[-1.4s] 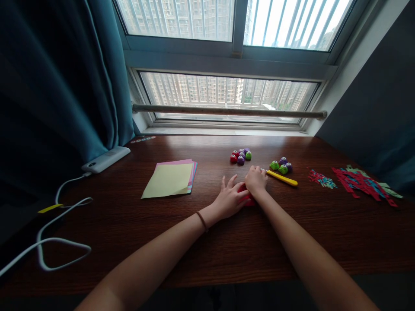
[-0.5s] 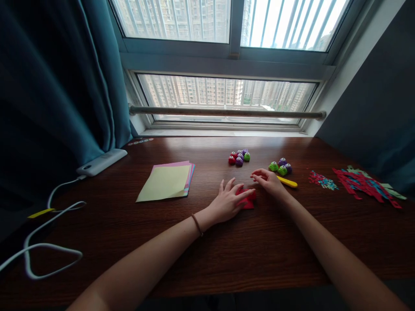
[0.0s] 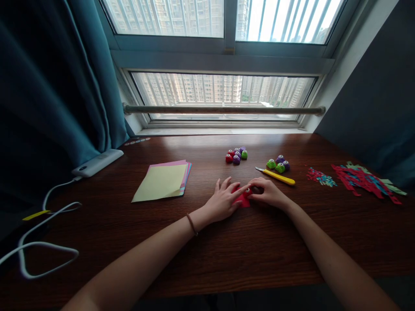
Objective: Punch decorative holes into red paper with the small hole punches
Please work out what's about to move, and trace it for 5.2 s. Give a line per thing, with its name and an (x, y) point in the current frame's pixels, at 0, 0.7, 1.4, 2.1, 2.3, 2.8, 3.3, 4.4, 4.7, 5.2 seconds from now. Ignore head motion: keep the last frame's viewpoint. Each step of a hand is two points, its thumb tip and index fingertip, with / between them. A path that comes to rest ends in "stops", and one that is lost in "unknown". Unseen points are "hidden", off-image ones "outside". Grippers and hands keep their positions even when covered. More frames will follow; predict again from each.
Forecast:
yellow craft knife: (277, 176) (277, 176) (272, 173) (301, 181) (302, 183) (304, 191) stops
red hole punch: (249, 191) (293, 172) (291, 172) stops
right hand: (249, 196)/(246, 190) (291, 172)/(295, 170) (273, 176)/(272, 172) (302, 185)/(308, 183) (285, 178)/(288, 176) (250, 191)/(250, 193) (309, 166)/(308, 164) (249, 168)/(246, 158) (242, 159)/(242, 153) (243, 156)/(244, 152)

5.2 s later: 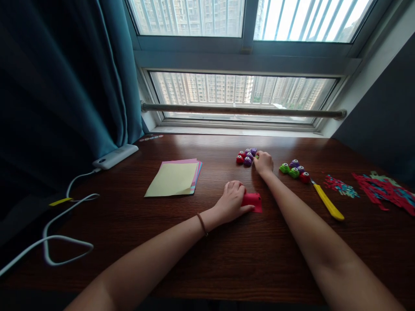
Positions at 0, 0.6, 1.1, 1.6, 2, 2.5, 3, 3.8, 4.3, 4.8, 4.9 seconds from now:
red paper square: (252, 202) (246, 188) (246, 187) (246, 187) (245, 188) (244, 188) (244, 188) (245, 190) (246, 194) (249, 198) (248, 198)
green hole punch: (257, 155) (265, 184) (264, 186) (264, 187) (263, 186) (260, 190) (260, 189) (259, 191) (256, 196) (259, 199) (259, 199)
left hand: (254, 209)/(246, 195) (248, 190)/(242, 186) (248, 188)/(243, 184) (248, 189)/(242, 185) (248, 189)/(241, 185) (247, 188)/(239, 185) (247, 188)/(239, 187) (250, 191)/(241, 189) (253, 200)/(244, 188) (253, 206)/(248, 192) (254, 206)/(249, 192)
right hand: (255, 157)/(256, 154) (269, 188)/(267, 178) (265, 193)/(263, 181) (264, 194)/(263, 183) (264, 194)/(264, 184) (263, 197)/(261, 185) (264, 195)/(263, 185) (263, 196)/(261, 186) (260, 201)/(257, 193) (264, 203)/(260, 196) (264, 203)/(260, 196)

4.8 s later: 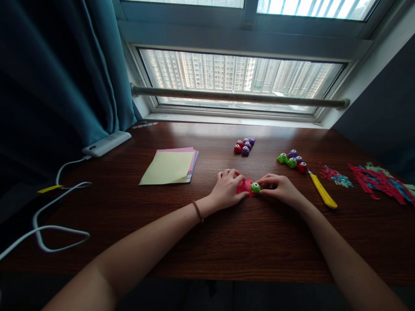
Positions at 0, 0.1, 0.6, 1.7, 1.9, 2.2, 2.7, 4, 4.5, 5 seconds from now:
green hole punch: (255, 187) (256, 188) (254, 187) (256, 188) (255, 189) hidden hidden (256, 188) (255, 185) (284, 166)
left hand: (249, 194)/(245, 181) (250, 194)/(245, 181) (250, 196)/(245, 181) (257, 202)/(258, 173) (258, 204)/(257, 173) (258, 204)/(259, 176) (259, 207)/(259, 176) (257, 202)/(260, 175) (247, 195)/(251, 171) (244, 195)/(252, 174)
right hand: (260, 192)/(256, 185) (260, 192)/(256, 185) (259, 191)/(255, 184) (258, 161)/(256, 157) (257, 164)/(259, 161) (257, 165)/(260, 162) (259, 165)/(260, 162) (258, 167)/(256, 167) (256, 190)/(254, 183) (282, 168)/(286, 166)

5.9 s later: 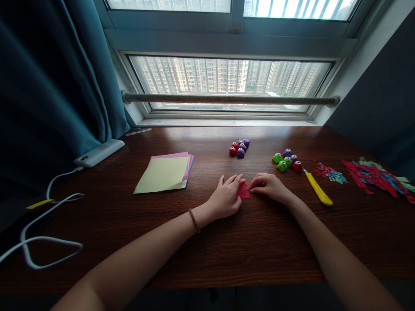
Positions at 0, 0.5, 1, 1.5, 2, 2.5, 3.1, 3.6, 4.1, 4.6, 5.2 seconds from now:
purple hole punch: (241, 153) (241, 153) (241, 153) (241, 153) (241, 153) (249, 161) (256, 187) (255, 189) (255, 190) (253, 190) (250, 192)
left hand: (240, 197)/(246, 178) (240, 198)/(246, 177) (240, 197)/(247, 180) (239, 197)/(246, 179) (241, 198)/(245, 178) (244, 197)/(246, 178) (244, 195)/(247, 181) (247, 200)/(250, 187) (247, 198)/(250, 188) (247, 197)/(250, 189) (247, 199)/(246, 180)

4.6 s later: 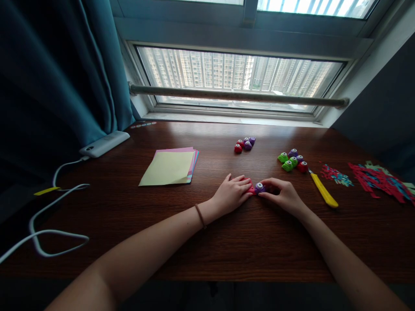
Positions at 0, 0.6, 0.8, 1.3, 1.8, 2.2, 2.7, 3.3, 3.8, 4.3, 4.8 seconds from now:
red paper square: (251, 189) (249, 188) (248, 188) (248, 188) (246, 184) (245, 183) (243, 182) (242, 185) (243, 183) (247, 186) (249, 187)
purple hole punch: (259, 187) (256, 189) (254, 189) (254, 190) (257, 191) (257, 194) hidden hidden hidden (257, 189) (276, 172)
left hand: (253, 194)/(256, 187) (253, 197)/(252, 177) (253, 197)/(251, 177) (254, 198)/(252, 177) (253, 194)/(261, 181) (256, 201)/(263, 185) (261, 216)/(268, 186) (260, 218)/(268, 188) (261, 218)/(269, 189) (247, 185)/(251, 166) (243, 188)/(252, 177)
right hand: (261, 194)/(260, 186) (262, 195)/(258, 182) (261, 194)/(255, 183) (261, 196)/(256, 179) (265, 187)/(262, 176) (267, 178)/(264, 175) (257, 165)/(260, 162) (260, 169)/(261, 165) (258, 165)/(256, 165) (262, 193)/(259, 181) (274, 177)/(275, 170)

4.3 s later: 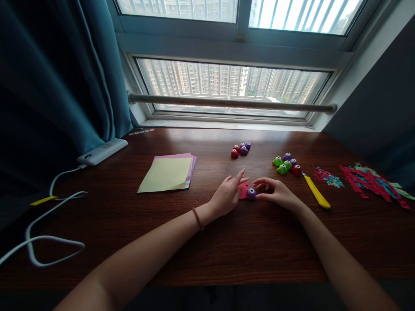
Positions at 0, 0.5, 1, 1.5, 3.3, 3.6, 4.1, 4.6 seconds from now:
purple hole punch: (252, 193) (270, 176) (273, 173) (276, 170) stops
left hand: (243, 189)/(246, 170) (240, 192)/(248, 181) (234, 194)/(247, 180) (235, 194)/(246, 179) (242, 192)/(243, 185) (244, 193)/(241, 183) (243, 194)/(240, 184) (243, 195)/(232, 184)
right hand: (258, 196)/(255, 185) (269, 180)/(270, 174) (264, 182)/(265, 179) (255, 199)/(253, 199) (322, 167)/(321, 164) (298, 163)/(292, 165) (270, 169)/(266, 170) (235, 157)/(231, 150)

